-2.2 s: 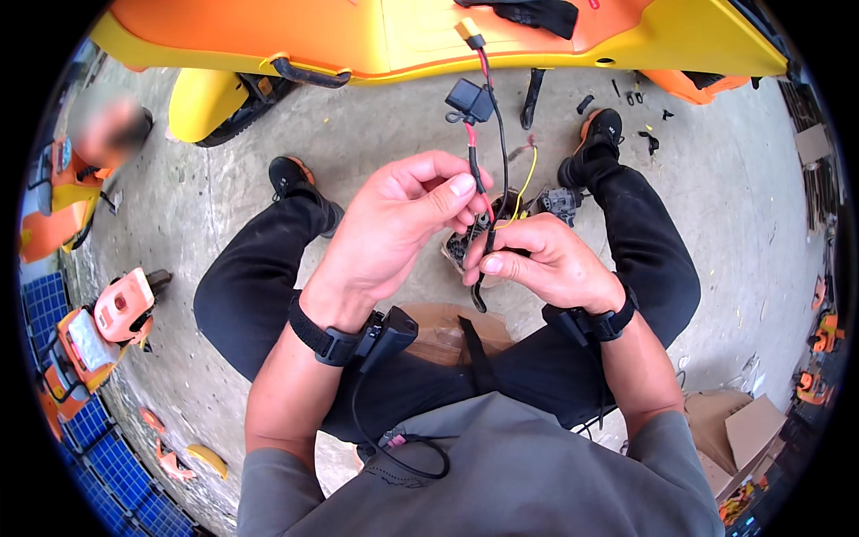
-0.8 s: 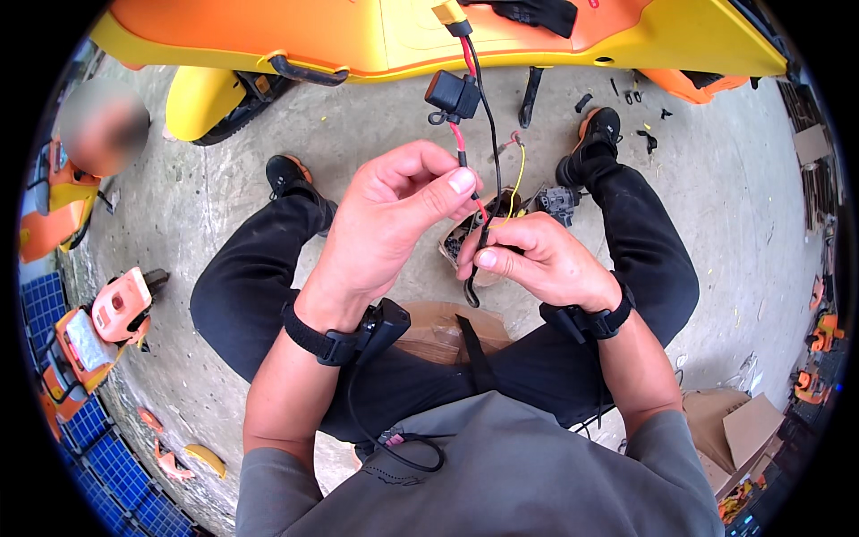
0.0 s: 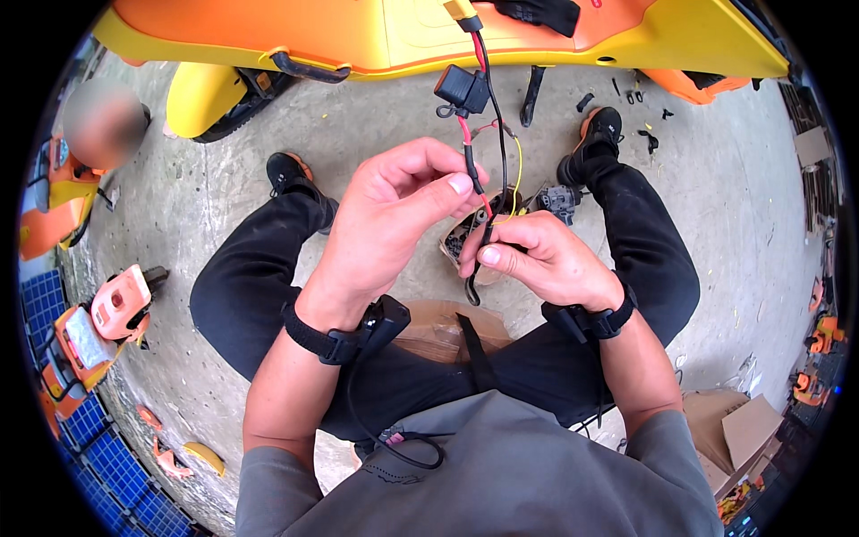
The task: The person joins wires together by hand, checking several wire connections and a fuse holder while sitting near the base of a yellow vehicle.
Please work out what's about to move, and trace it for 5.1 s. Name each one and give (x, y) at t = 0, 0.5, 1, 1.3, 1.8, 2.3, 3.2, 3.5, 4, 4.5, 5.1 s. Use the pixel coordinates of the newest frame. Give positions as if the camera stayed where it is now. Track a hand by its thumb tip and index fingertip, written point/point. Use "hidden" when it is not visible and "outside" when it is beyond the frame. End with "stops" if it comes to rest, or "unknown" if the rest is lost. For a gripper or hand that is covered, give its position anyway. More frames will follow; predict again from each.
wire harness with black fuse holder and yellow connector: (463, 91) (460, 92) (447, 93) (438, 92) (435, 100) (400, 119) (403, 116) (398, 118) (395, 117) (399, 120) (453, 159)
left hand: (463, 181)/(470, 179) (464, 180)/(470, 180) (462, 173)/(468, 178) (457, 169)/(458, 177) (452, 158)/(463, 172) (391, 125)/(400, 90) (381, 111)/(402, 83) (374, 108)/(398, 84) (372, 108)/(396, 83) (380, 110)/(403, 90) (439, 139)/(460, 130)
right hand: (483, 253)/(473, 263) (482, 254)/(471, 264) (481, 253)/(470, 263) (482, 251)/(473, 262) (488, 243)/(491, 255) (493, 244)/(497, 265) (515, 224)/(504, 238) (509, 231)/(506, 250) (504, 239)/(491, 236) (539, 199)/(520, 176) (485, 145)/(486, 152)

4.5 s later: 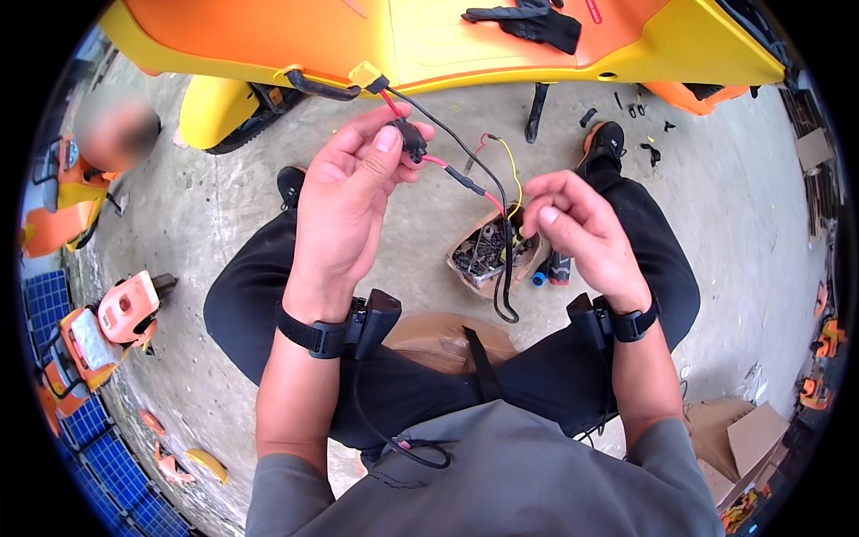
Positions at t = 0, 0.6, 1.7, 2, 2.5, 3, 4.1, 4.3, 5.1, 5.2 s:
wire harness with black fuse holder and yellow connector: (409, 140) (460, 177) (469, 193) (477, 198) (487, 206) (489, 201) (504, 197) (523, 177) (532, 171) (535, 171)
left hand: (392, 130)/(413, 111) (447, 158)/(467, 149) (450, 176)/(471, 160) (463, 178)/(483, 170) (467, 180)/(497, 215) (488, 206)/(500, 196) (468, 182)/(507, 191) (482, 211)/(506, 209) (501, 240)/(496, 238) (502, 244)/(498, 241)
right hand: (541, 214)/(524, 192) (490, 163)/(491, 170) (502, 173)/(501, 184) (529, 136)/(521, 146) (518, 156)/(517, 153) (534, 141)/(533, 152) (569, 118)/(559, 151) (588, 107)/(568, 139) (587, 113)/(574, 138) (581, 113)/(572, 140)

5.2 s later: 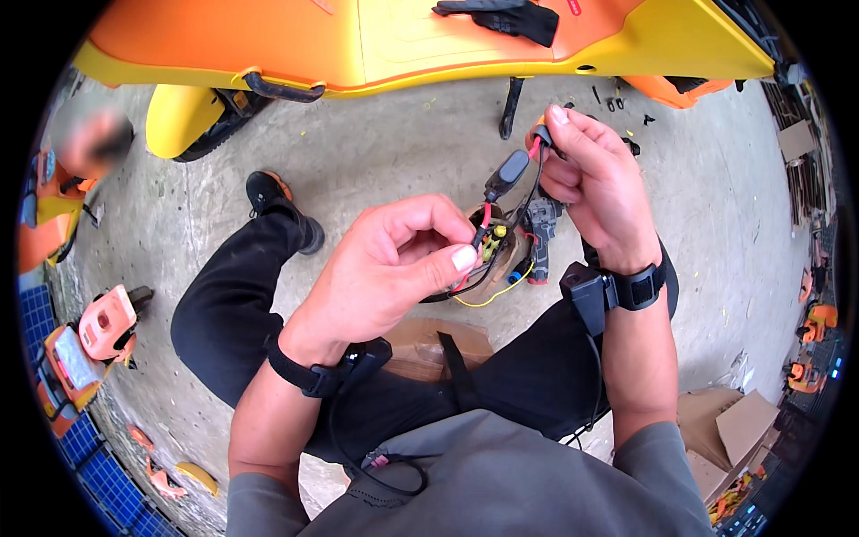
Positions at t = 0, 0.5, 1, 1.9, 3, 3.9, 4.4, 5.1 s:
wire harness with black fuse holder and yellow connector: (507, 175) (501, 164) (488, 155) (480, 155) (425, 189) (455, 177) (460, 185) (451, 194)
green blade fuse: hidden hidden hidden hidden hidden (445, 157) (456, 186) (436, 189)
left hand: (472, 258)/(467, 255) (470, 257)/(470, 255) (461, 238)/(460, 239) (450, 229)/(450, 235) (435, 196)/(433, 175) (417, 188)/(410, 170) (438, 204)/(423, 198) (428, 201)/(425, 192)
right hand: (559, 109)/(549, 139) (544, 114)/(539, 145) (560, 104)/(552, 140) (560, 104)/(568, 147) (512, 156)/(528, 186) (506, 139)/(507, 158) (543, 139)/(531, 157) (528, 146)/(520, 163)

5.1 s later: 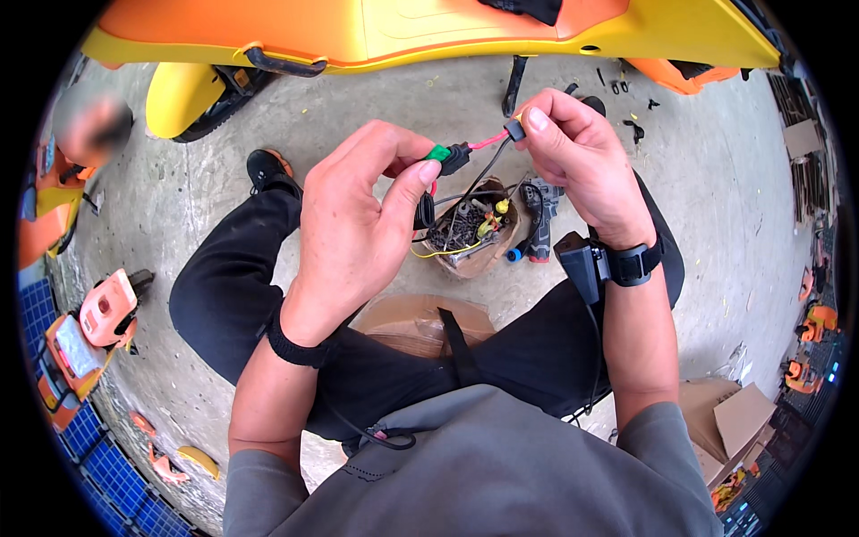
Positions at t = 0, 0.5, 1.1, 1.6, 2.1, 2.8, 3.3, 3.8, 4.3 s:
wire harness with black fuse holder and yellow connector: (452, 160) (456, 154) (484, 172) (487, 172) (488, 177) (530, 237) (484, 167) (461, 144) (432, 189)
green blade fuse: (438, 154) (409, 123) (434, 142) (439, 148) (438, 152) (462, 193) (450, 205) (404, 143) (416, 133)
left hand: (429, 166)/(426, 157) (403, 134)/(401, 130) (424, 151)/(426, 142) (427, 149)/(433, 152) (431, 158)/(434, 152) (455, 192)/(475, 184) (442, 156)/(476, 185) (390, 132)/(418, 123) (418, 140)/(420, 116)
right hand: (531, 114)/(522, 131) (533, 109)/(520, 124) (557, 110)/(534, 119) (561, 106)/(534, 116) (562, 107)/(535, 120) (599, 141)/(552, 149) (559, 108)/(536, 113) (559, 98)/(529, 120) (507, 130)/(502, 158)

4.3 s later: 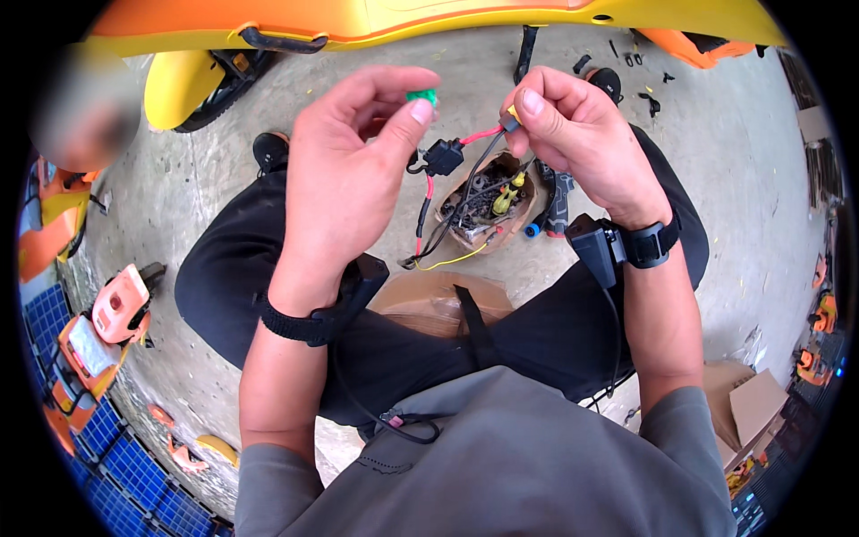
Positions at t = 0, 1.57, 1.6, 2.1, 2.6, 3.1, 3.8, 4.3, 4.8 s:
wire harness with black fuse holder and yellow connector: (443, 157) (476, 132) (475, 132) (467, 133) (460, 131) (459, 130) (487, 138) (490, 135) (449, 106)
green blade fuse: (423, 98) (456, 126) (455, 126) (449, 121) (445, 116) (441, 114) (474, 141) (485, 144) (460, 127)
left hand: (426, 104)/(427, 81) (451, 137)/(448, 120) (451, 136)/(447, 120) (440, 134)/(435, 119) (430, 120)/(432, 110) (428, 118)/(429, 107) (464, 150)/(464, 136) (474, 152)/(467, 145) (462, 142)/(443, 123)
right hand: (522, 91)/(518, 123) (558, 81)/(534, 83) (558, 81)/(534, 83) (554, 85)/(533, 85) (555, 85)/(534, 89) (555, 84)/(533, 89) (565, 78)/(539, 82) (568, 65)/(541, 69) (463, 134)/(464, 152)

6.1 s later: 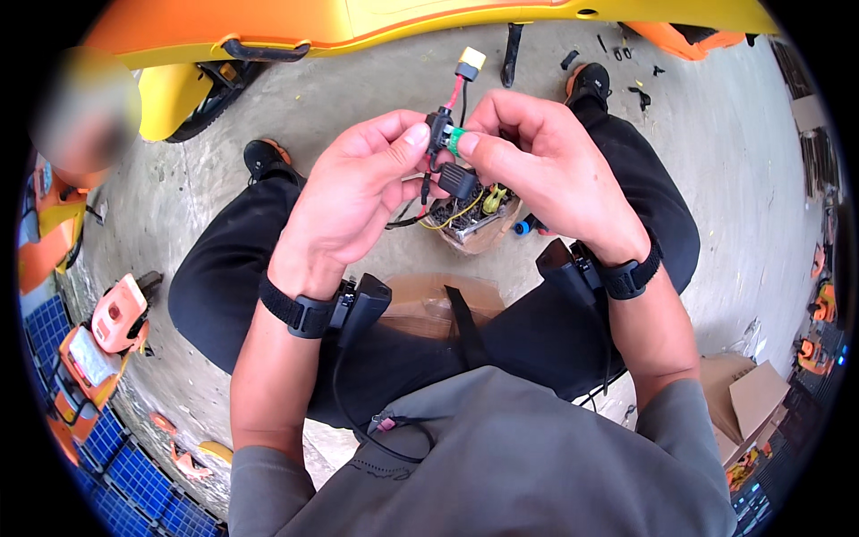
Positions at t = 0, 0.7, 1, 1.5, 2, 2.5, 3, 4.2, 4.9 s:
wire harness with black fuse holder and yellow connector: (438, 130) (412, 108) (411, 108) (429, 118) (437, 122) (441, 126) hidden (446, 133) (447, 129)
green blade fuse: (455, 140) (398, 209) (456, 119) (451, 137) (453, 139) (457, 140) (455, 138) (456, 143) (460, 143)
left hand: (417, 123)/(448, 129) (389, 107)/(425, 110) (385, 107)/(432, 109) (406, 116)/(439, 118) (421, 115)/(446, 117) (423, 119)/(447, 123) unknown
right hand: (463, 146)/(473, 157) (420, 220)/(430, 206) (461, 135)/(474, 148) (463, 146)/(468, 166) (463, 139)/(479, 163) (465, 141)/(483, 161) (469, 134)/(477, 160) (476, 132)/(476, 161) (479, 138)/(475, 158)

